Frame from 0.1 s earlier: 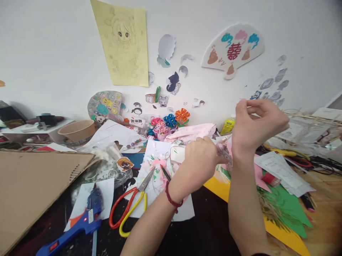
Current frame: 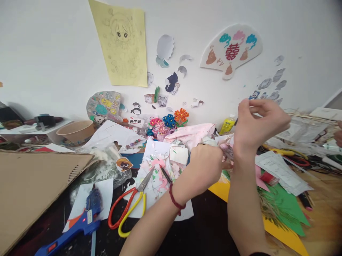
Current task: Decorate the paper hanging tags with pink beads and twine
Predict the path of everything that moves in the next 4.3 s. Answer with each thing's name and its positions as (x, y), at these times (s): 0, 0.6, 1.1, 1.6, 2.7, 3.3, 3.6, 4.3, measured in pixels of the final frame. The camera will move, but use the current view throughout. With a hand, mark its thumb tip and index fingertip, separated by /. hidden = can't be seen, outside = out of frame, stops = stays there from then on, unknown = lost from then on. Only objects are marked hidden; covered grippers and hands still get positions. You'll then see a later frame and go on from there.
pink paper tag with twine loop, bead and tassel: (227, 148) (220, 137) (211, 124) (207, 113) (224, 104) stops
left hand: (234, 161)/(217, 163) (225, 148)/(226, 147) (207, 116)/(204, 120) (198, 104)/(190, 86) (219, 133)/(214, 128) (213, 132)/(209, 123) (216, 132)/(211, 128) (212, 131)/(217, 141)
right hand: (248, 105)/(243, 104) (267, 104)/(263, 102) (222, 115)/(212, 133) (201, 118)/(202, 117) (220, 110)/(219, 114) (221, 109)/(221, 119) (222, 110)/(222, 121) (220, 111)/(225, 125)

